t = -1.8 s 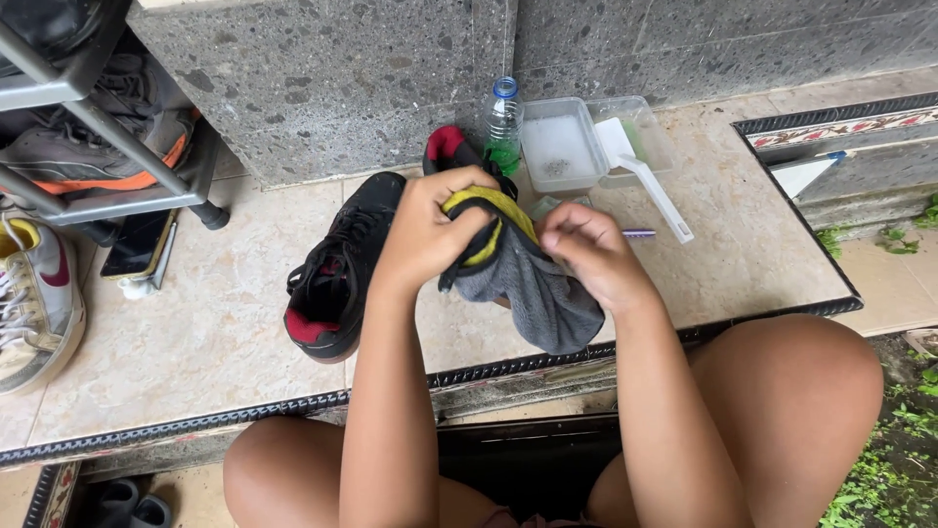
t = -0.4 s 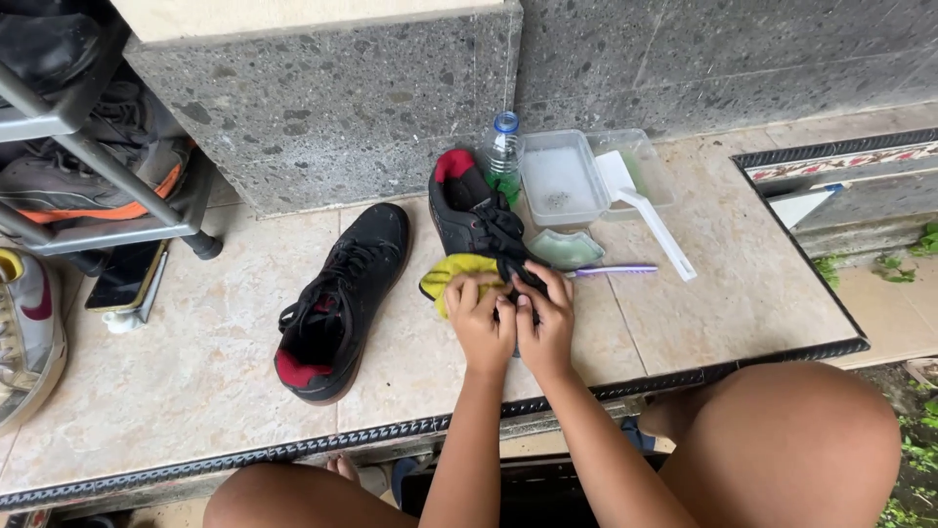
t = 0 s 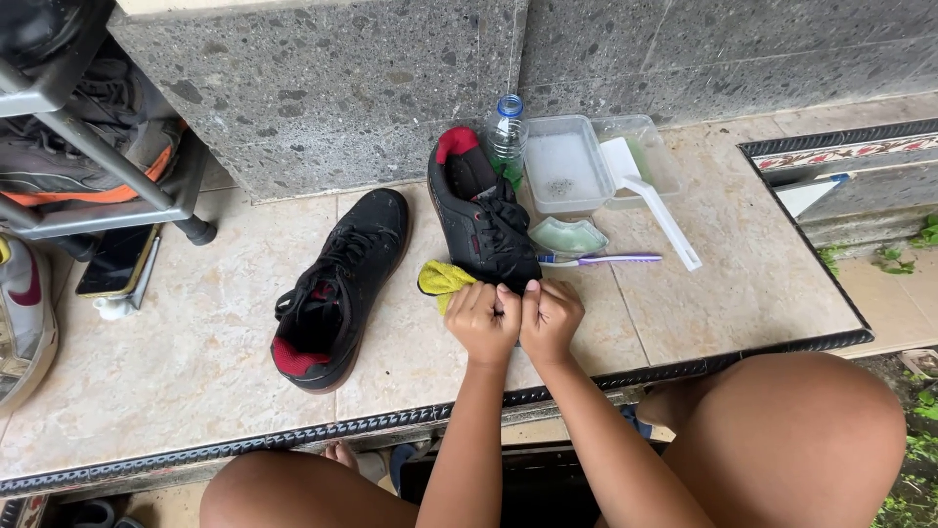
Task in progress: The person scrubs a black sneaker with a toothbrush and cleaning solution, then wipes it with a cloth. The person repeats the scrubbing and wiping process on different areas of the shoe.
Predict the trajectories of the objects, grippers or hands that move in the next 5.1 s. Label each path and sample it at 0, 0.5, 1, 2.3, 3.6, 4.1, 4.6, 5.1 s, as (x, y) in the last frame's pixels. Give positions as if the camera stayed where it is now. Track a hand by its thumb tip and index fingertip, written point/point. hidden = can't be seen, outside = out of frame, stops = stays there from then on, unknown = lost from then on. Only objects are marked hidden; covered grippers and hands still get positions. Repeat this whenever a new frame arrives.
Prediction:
yellow and gray cloth: (466, 285) (505, 296) (507, 302) (512, 303) (433, 271) (427, 233) (448, 281) (434, 224)
left hand: (499, 284)/(498, 318) (510, 295)/(473, 267) (505, 297)/(452, 234) (517, 315)/(459, 286) (444, 275)/(417, 271) (443, 244)/(429, 236) (464, 281)/(456, 281) (470, 224)/(450, 204)
right hand: (535, 277)/(530, 320) (509, 299)/(530, 251) (520, 291)/(531, 231) (530, 298)/(541, 279) (535, 278)/(544, 272) (534, 277)/(535, 253) (531, 262)/(532, 235) (537, 269)/(535, 258)

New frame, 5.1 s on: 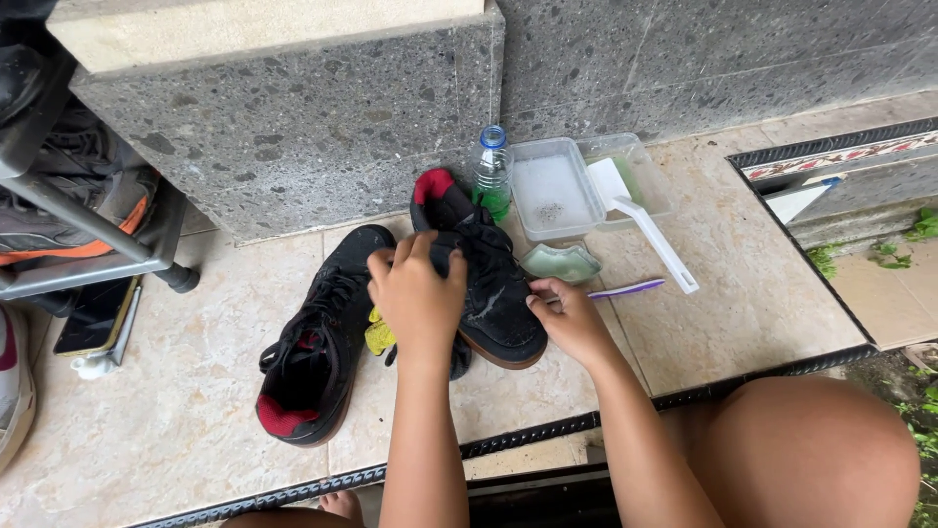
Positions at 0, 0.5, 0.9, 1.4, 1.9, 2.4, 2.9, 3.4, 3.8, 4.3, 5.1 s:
black sneaker with brown sole: (484, 273) (484, 290) (469, 294) (465, 296) (468, 291) (466, 292) (464, 264) (468, 283) (474, 301) (470, 292) (457, 285)
purple and white toothbrush: (608, 292) (596, 293) (601, 290) (602, 294) (602, 293) (599, 290) (602, 255) (603, 256) (601, 259) (604, 257) (599, 265)
left hand: (456, 263)/(434, 243) (494, 247)/(470, 225) (434, 272)/(426, 246) (425, 303)/(422, 253) (447, 316)/(419, 238) (463, 259)/(439, 246) (449, 264)/(424, 237) (427, 270)/(429, 248) (434, 289)/(435, 265) (435, 275)/(435, 250) (417, 274)/(410, 248)
right hand: (529, 301)/(527, 288) (604, 291)/(600, 307) (602, 288)/(632, 277) (603, 289)/(608, 288) (601, 287)/(610, 284) (601, 286)/(607, 283) (614, 252)/(651, 263) (608, 251)/(626, 257) (605, 255)/(621, 261) (626, 255)/(638, 264) (617, 263)/(627, 281)

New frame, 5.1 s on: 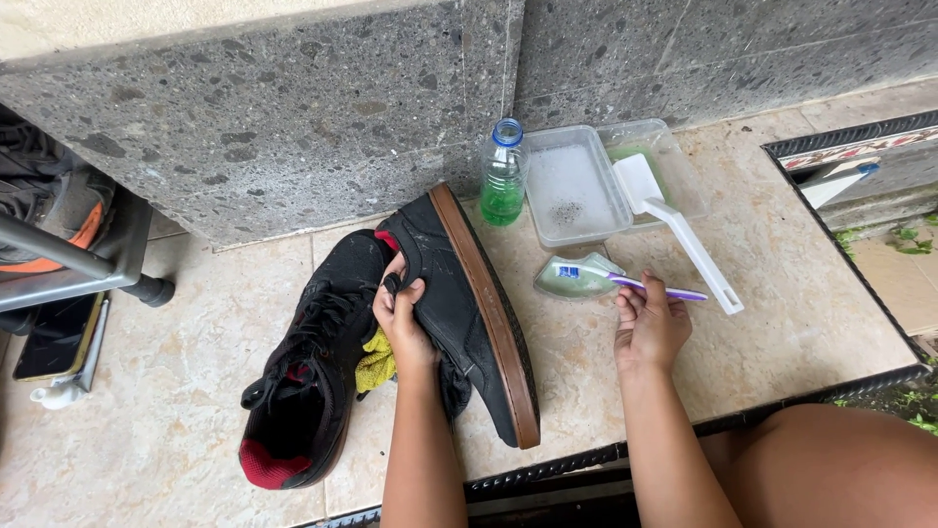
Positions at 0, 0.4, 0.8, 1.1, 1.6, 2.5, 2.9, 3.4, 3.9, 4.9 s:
black sneaker with brown sole: (466, 311) (474, 323) (499, 357) (495, 359) (488, 359) (487, 340) (487, 341) (487, 337) stops
purple and white toothbrush: (627, 282) (633, 283) (634, 278) (632, 280) (617, 277) (579, 285) (581, 288) (575, 285) (581, 285) (586, 292)
left hand: (418, 286)/(409, 254) (432, 289)/(424, 259) (449, 310)/(454, 268) (446, 305)/(454, 264) (444, 316)/(455, 256) (435, 304)/(438, 255) (437, 311)/(437, 243) stops
right hand: (641, 270)/(651, 290) (642, 273)/(661, 277) (649, 270)/(665, 275) (644, 270)/(662, 274) (639, 264)/(655, 256) (597, 264)/(607, 259) (600, 264)/(614, 260) (593, 264)/(607, 262) (599, 261)/(615, 257) (603, 266)/(618, 265)

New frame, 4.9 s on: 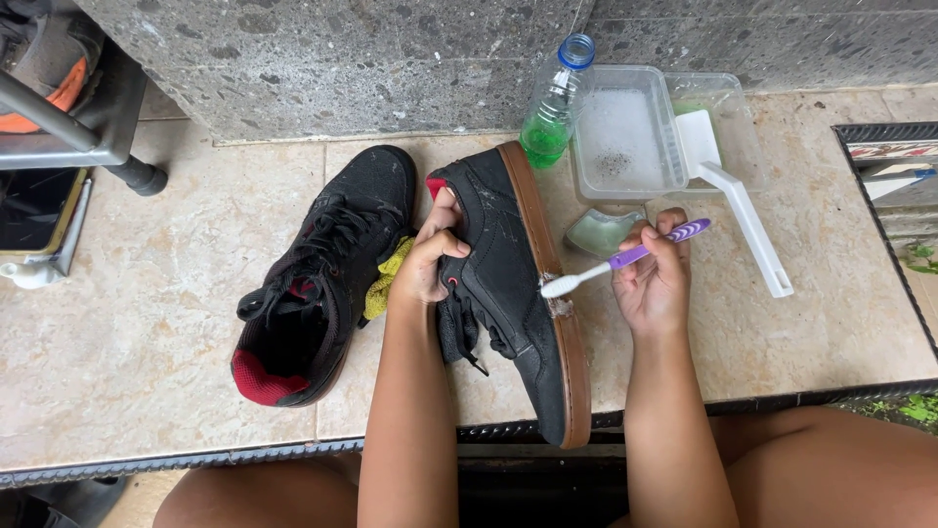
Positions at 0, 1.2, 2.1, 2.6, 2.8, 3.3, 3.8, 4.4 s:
right hand: (650, 233)/(667, 235) (661, 227)/(675, 231) (652, 228)/(668, 231) (648, 231)/(665, 233) (646, 232)/(663, 235) (643, 230)/(659, 233) (642, 226)/(654, 230) (639, 225)/(647, 229)

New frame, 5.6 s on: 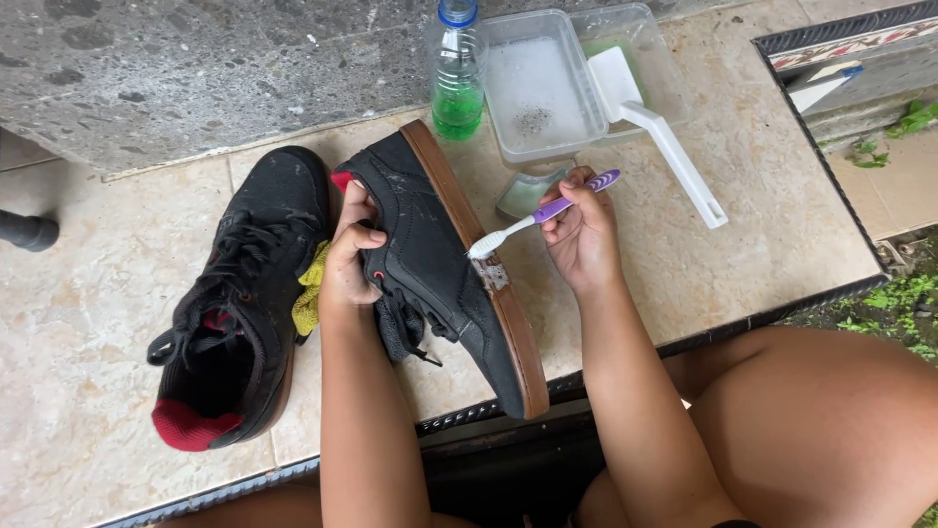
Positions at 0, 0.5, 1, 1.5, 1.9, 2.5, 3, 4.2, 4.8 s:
black sneaker with brown sole: (444, 267) (436, 263) (436, 266) (440, 259) (442, 257) (432, 261) (442, 264) (446, 296) (455, 290)
left hand: (378, 241)/(383, 171) (373, 243)/(378, 167) (371, 242)/(380, 169) (369, 223)/(396, 164) (366, 227)/(397, 170) (355, 227)/(382, 173) (375, 233)/(372, 178) (388, 235)/(396, 189) (391, 228)/(395, 193)

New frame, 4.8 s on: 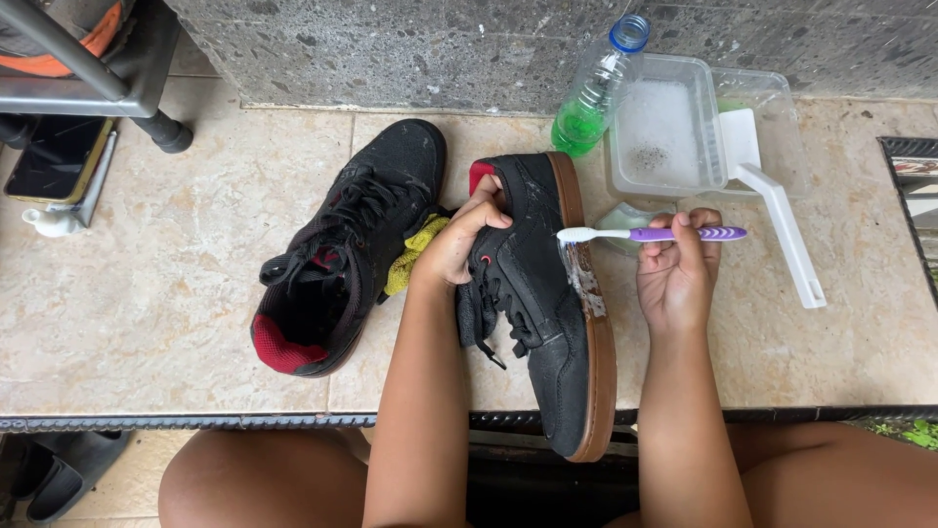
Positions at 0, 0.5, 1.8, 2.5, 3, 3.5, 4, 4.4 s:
black sneaker with brown sole: (545, 296) (546, 296) (540, 282) (538, 277) (542, 265) stops
purple and white toothbrush: (651, 235) (657, 254) (686, 248) (690, 247) (666, 250) (664, 259) (663, 265) (666, 276)
left hand: (503, 222)/(514, 191) (505, 221)/(515, 190) (499, 209)/(504, 181) (497, 205)/(499, 180) (498, 193)/(502, 169) (490, 190)/(496, 169) stops
right hand: (684, 214)/(693, 222) (681, 219)/(694, 230) (722, 225)/(741, 241) (720, 227)/(729, 242) (698, 223)/(708, 233) (692, 225)/(703, 234) (682, 228)/(695, 239) (686, 234)/(699, 242)

